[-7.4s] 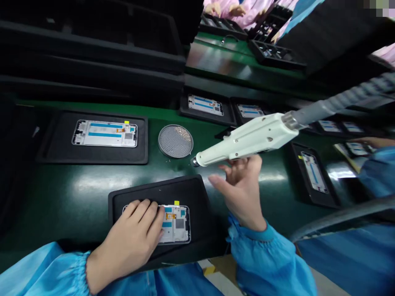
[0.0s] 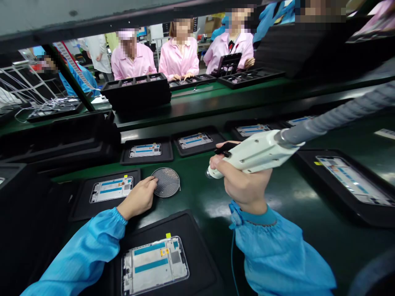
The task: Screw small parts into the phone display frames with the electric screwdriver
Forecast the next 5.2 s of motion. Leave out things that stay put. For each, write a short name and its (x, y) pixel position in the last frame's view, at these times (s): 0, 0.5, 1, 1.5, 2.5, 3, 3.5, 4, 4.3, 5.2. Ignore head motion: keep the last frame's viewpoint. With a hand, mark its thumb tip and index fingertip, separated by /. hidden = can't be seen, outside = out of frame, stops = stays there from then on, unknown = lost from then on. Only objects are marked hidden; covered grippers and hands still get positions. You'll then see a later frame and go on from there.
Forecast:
pale green electric screwdriver: (253, 154) (245, 149) (245, 142) (301, 141) hidden outside (318, 150) (289, 143) (390, 154) (168, 168)
phone display frame with blue strips: (154, 265) (155, 267) (155, 255) (155, 255) (155, 255) (156, 260) (121, 148) (112, 154) stops
black foam tray: (165, 259) (164, 268) (161, 248) (161, 248) (161, 248) (163, 260) (120, 149) (113, 155) stops
phone display frame with blue strips: (146, 150) (146, 150) (146, 150) (131, 151) (238, 202) (238, 202) (238, 202) (239, 202) (226, 239) (169, 257)
black foam tray: (147, 151) (147, 151) (147, 151) (133, 153) (242, 202) (242, 202) (242, 202) (239, 201) (228, 241) (173, 253)
left hand: (157, 193)/(160, 187) (143, 232)/(146, 232) (127, 163)/(126, 157) (121, 165)/(119, 158) (197, 234)/(194, 225) (131, 239)/(134, 235) (111, 151)/(106, 146) (224, 235)/(219, 226) (212, 287)/(204, 282) (163, 259)/(169, 251)
right hand: (214, 157)/(221, 150) (214, 152)/(218, 153) (225, 144)/(231, 145) (258, 140)/(266, 142) unknown

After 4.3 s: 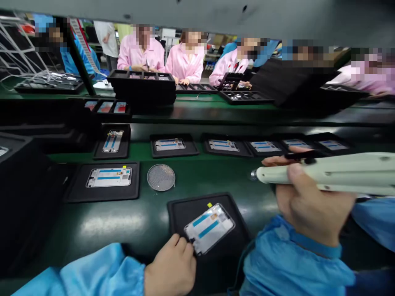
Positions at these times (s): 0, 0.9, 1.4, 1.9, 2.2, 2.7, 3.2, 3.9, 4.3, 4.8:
pale green electric screwdriver: (330, 173) (172, 163) (170, 163) (162, 201) (155, 205) (152, 204) (151, 207) (174, 197) (187, 193) (169, 208)
phone display frame with blue strips: (209, 229) (159, 239) (154, 237) stops
black foam tray: (210, 230) (160, 235) (159, 244) stops
left hand: (192, 265)/(186, 261) (154, 241)/(159, 236) (153, 244)/(156, 235) (152, 255)/(153, 235) (152, 255)/(156, 235) (152, 253)/(155, 235) (151, 250)/(155, 237) (155, 258)/(152, 233) (151, 253)/(149, 235) (154, 257)/(154, 233)
right hand: (282, 161)/(301, 154) (158, 170)/(159, 164) (157, 170)/(158, 164) (156, 205)/(153, 193) (151, 211)/(148, 197) (149, 212)/(146, 198) (149, 212)/(145, 202) (167, 198)/(166, 187) (181, 193)/(176, 181) (189, 210)/(151, 199)

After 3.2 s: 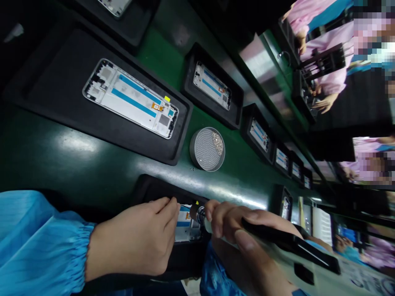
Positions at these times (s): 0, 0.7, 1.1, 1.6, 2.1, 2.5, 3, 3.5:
pale green electric screwdriver: (315, 267) hidden hidden outside (319, 268) (312, 279) (322, 279) (295, 266)
left hand: (172, 238)/(178, 222) (169, 242)/(173, 214) (166, 237)/(169, 216) (173, 246)/(178, 216) (172, 238)/(178, 217) (173, 237)/(179, 217) (173, 234)/(179, 219) (175, 239)/(184, 216)
right hand: (239, 231)/(257, 218) (327, 244)/(380, 238) unknown

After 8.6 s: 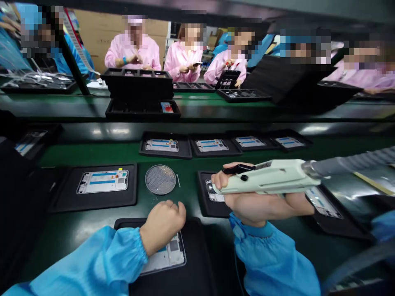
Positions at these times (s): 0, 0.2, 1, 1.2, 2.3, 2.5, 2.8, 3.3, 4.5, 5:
pale green electric screwdriver: (268, 178) (222, 166) (166, 166) (166, 166) (148, 219) (147, 218) (152, 217) (149, 217) (264, 200) (286, 204)
phone display frame with blue strips: (156, 253) (156, 253) (156, 253) (156, 253) (156, 253) (156, 253) (156, 253) (156, 253) (162, 273) (163, 278)
left hand: (174, 216)/(179, 209) (156, 235)/(161, 224) (147, 235)/(152, 230) (148, 235)/(152, 230) (148, 272)/(147, 248) (148, 270)/(146, 247) (147, 269)/(146, 246) (148, 269)/(146, 247) (145, 285)/(161, 276) (144, 292)/(164, 280)
right hand: (289, 184)/(228, 167) (217, 174)/(195, 160) (154, 173)/(153, 168) (155, 173)/(153, 168) (147, 219)/(141, 205) (144, 222)/(140, 208) (150, 220)/(144, 207) (146, 219)/(142, 210) (238, 182)/(238, 178) (253, 183)/(252, 178)

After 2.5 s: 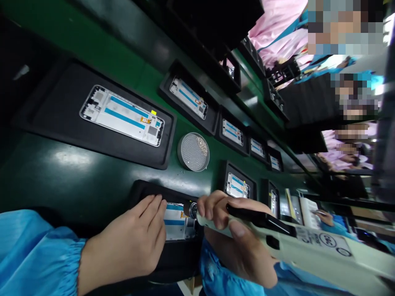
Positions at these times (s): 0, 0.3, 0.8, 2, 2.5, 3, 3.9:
pale green electric screwdriver: (299, 247) (294, 242) (283, 237) hidden hidden hidden hidden
phone display frame with blue strips: (167, 222) (167, 222) (167, 222) (196, 257) (197, 262) (202, 264) (172, 222)
left hand: (163, 238)/(166, 217) (163, 238)/(167, 217) (164, 238)/(167, 218) (184, 272)/(197, 261) (180, 276)/(197, 264) (184, 278)/(203, 262) (154, 193)/(160, 185)
right hand: (237, 224)/(243, 206) (234, 219)/(241, 203) (228, 216)/(232, 204) unknown

